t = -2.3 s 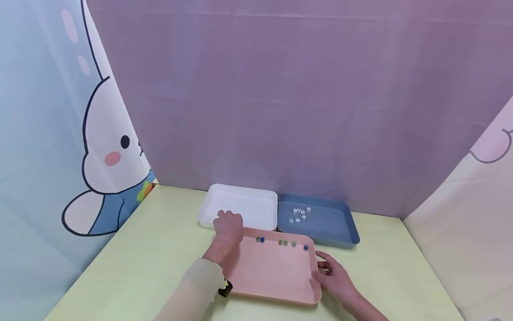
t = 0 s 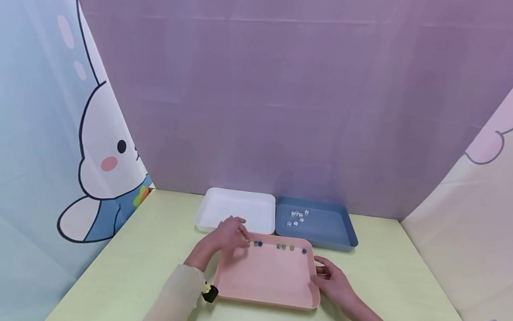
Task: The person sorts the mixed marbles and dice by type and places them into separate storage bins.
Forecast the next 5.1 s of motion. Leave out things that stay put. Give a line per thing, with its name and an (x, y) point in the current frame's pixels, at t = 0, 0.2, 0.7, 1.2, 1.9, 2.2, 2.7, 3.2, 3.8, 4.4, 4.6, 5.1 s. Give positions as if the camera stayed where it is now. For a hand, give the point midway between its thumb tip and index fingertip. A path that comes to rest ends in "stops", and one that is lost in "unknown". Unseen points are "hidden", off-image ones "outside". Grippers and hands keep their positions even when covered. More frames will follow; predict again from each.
blue glass marble: hidden (253, 235) (265, 220) (272, 213) (273, 216) (273, 216) (263, 230) hidden hidden hidden hidden hidden
left hand: (247, 243) (252, 237) (265, 221) (272, 215) (272, 218) (272, 217) (272, 217) (270, 218) (263, 229) (255, 237) stops

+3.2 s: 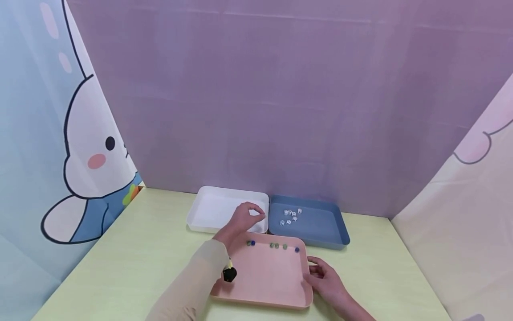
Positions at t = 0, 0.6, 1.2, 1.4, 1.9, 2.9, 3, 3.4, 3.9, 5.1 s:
green glass marble: (248, 243) (248, 243) (248, 243) hidden hidden (262, 238) (263, 238) (267, 234) (266, 223) hidden
left hand: (263, 217) (256, 228) (248, 237) (248, 238) (249, 238) (260, 242) (262, 241) (266, 238) (266, 224) unknown

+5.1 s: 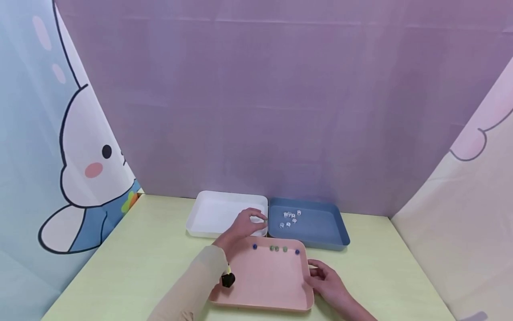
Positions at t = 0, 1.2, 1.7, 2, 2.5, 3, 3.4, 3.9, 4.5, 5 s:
blue glass marble: (255, 246) (255, 246) (255, 246) (255, 246) (255, 246) (255, 246) (257, 247) (263, 242) (265, 229) (266, 222)

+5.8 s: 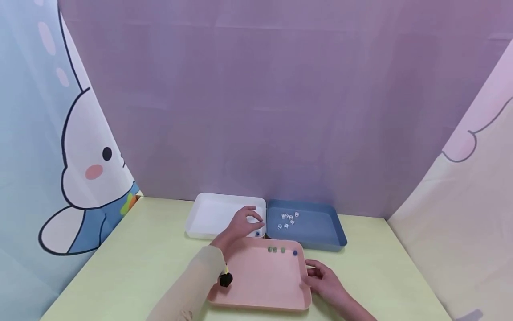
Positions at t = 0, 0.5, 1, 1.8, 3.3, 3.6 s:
left hand: (262, 224) (262, 227) (268, 241) (267, 249) (270, 251) (270, 243)

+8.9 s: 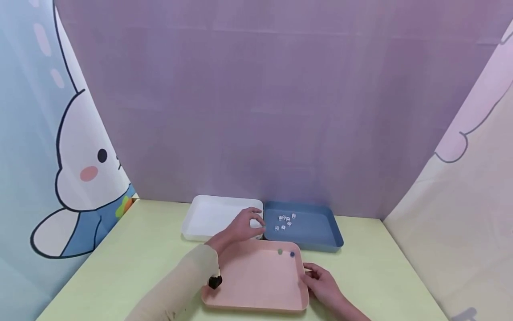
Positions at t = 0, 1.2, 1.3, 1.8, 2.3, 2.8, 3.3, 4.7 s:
left hand: (263, 229) (258, 222) (258, 222) (258, 226) (267, 240) (277, 250) (277, 254) (272, 249)

